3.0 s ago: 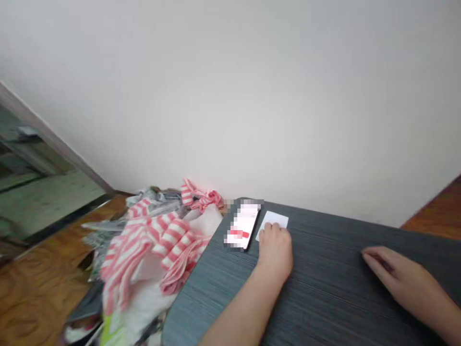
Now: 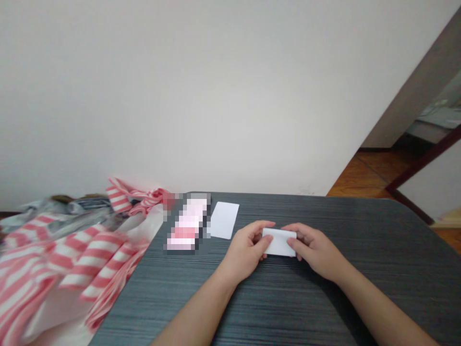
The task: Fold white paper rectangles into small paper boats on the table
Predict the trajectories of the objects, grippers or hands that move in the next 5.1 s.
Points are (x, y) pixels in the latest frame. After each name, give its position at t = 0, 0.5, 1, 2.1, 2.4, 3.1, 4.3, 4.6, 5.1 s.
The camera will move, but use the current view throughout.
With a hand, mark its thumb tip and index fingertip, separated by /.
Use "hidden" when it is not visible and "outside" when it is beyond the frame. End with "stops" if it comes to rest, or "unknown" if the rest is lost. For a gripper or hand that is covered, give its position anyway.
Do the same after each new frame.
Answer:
white paper rectangle: (279, 242) (282, 239) (283, 241) (285, 248) stops
left hand: (274, 237)/(275, 227) (273, 234)/(275, 250) (272, 235)/(276, 252) (276, 241)/(276, 259) (275, 241)/(278, 260) (275, 239)/(277, 258) (276, 240)/(272, 256) stops
right hand: (287, 241)/(281, 236) (289, 237)/(284, 232) (287, 238)/(281, 230) (279, 231)/(278, 237) stops

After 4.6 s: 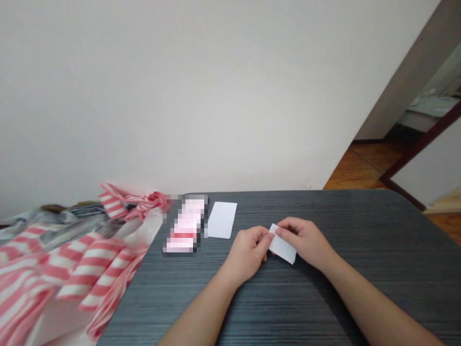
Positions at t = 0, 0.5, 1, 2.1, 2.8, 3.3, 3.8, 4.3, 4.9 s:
white paper rectangle: (283, 245) (283, 244) (283, 248) (278, 246) (277, 242) (276, 242) (275, 245) (282, 249) (274, 235)
left hand: (273, 235)/(272, 250) (273, 234)/(273, 251) (273, 233)/(276, 240) (269, 231)/(269, 241) (265, 229)/(265, 238) (265, 229)/(267, 237) (268, 232)/(270, 240) (273, 239)/(273, 252) (266, 227)/(266, 237)
right hand: (277, 230)/(275, 234) (279, 229)/(277, 238) (277, 231)/(277, 241) (278, 232)/(279, 243) (283, 229)/(287, 240) (284, 230)/(287, 240) (282, 230)/(283, 239) (282, 229)/(282, 236) (279, 235)/(280, 234)

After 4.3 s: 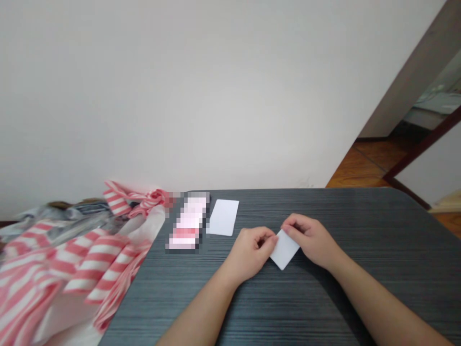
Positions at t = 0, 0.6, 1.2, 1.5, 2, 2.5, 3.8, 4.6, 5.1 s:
white paper rectangle: (285, 248) (276, 234) (278, 235) (277, 234) (277, 233) (278, 234) (284, 242) (285, 245) (284, 240)
left hand: (276, 238)/(276, 251) (268, 226)/(268, 236) (269, 228)/(272, 228) (266, 226)/(271, 228) (271, 230)/(272, 225) (272, 233)/(272, 225) (276, 236)/(276, 251) (276, 238)/(276, 253) (274, 236)/(276, 248)
right hand: (285, 228)/(284, 236) (282, 234)/(282, 234) (286, 230)/(281, 225) (288, 231)/(281, 233) (289, 225)/(280, 223) (282, 232)/(278, 231) (279, 234)/(276, 236) (278, 232)/(279, 240) (280, 230)/(280, 240)

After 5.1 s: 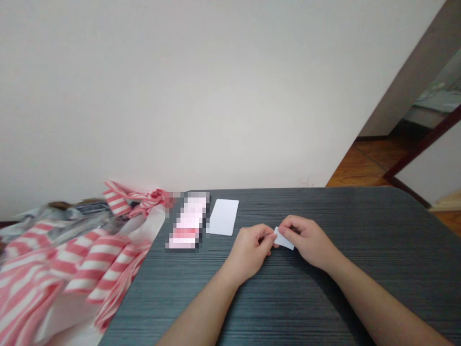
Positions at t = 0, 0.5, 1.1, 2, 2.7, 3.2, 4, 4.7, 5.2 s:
white paper rectangle: (285, 239) (284, 237) (282, 235) (280, 232) (279, 231) (280, 236) (279, 239) (281, 236) (277, 233)
left hand: (275, 235)/(276, 247) (274, 235)/(276, 246) (274, 233)/(276, 243) (272, 230)/(274, 239) (272, 230)/(273, 238) (274, 229)/(274, 232) (273, 230)/(272, 243) (276, 235)/(276, 246) (273, 230)/(272, 239)
right hand: (280, 229)/(281, 239) (283, 227)/(285, 236) (285, 225)/(288, 236) (287, 225)/(288, 234) (287, 225)/(289, 233) (286, 228)/(290, 238) (283, 227)/(286, 237) (283, 226)/(282, 232) (284, 228)/(281, 231)

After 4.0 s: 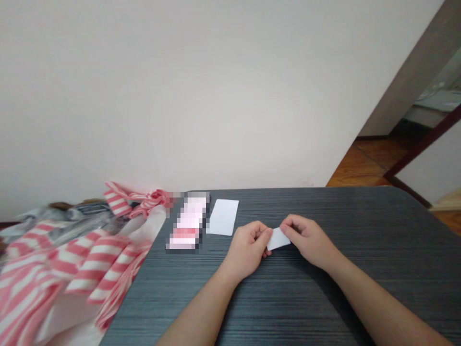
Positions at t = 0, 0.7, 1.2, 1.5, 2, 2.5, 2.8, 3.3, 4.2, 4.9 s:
left hand: (272, 230)/(271, 242) (275, 234)/(276, 245) (272, 230)/(271, 239) (272, 230)/(271, 240) (271, 228)/(273, 235) (271, 228)/(273, 238) (272, 229)/(274, 239) (273, 233)/(275, 245) (280, 236)/(283, 245) (279, 238)/(283, 250)
right hand: (282, 227)/(285, 237) (282, 226)/(281, 231) (283, 228)/(280, 230) (283, 228)/(281, 230) (283, 235)/(283, 224) (281, 243)/(279, 241) (281, 240)/(280, 247) (281, 231)/(283, 240) (283, 226)/(283, 233) (282, 226)/(283, 232)

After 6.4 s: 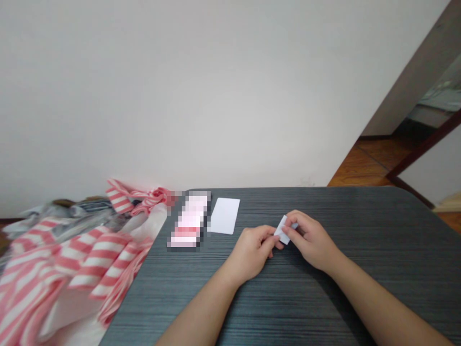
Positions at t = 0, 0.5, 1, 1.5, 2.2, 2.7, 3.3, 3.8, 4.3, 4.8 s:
right hand: (285, 228)/(286, 233) (286, 228)/(287, 233) (286, 228)/(287, 233) (285, 231)/(286, 234) (284, 230)/(287, 227) (281, 232)/(285, 223) (279, 235)/(283, 241) (279, 235)/(285, 242) (282, 233)/(287, 242) (279, 237)/(282, 242)

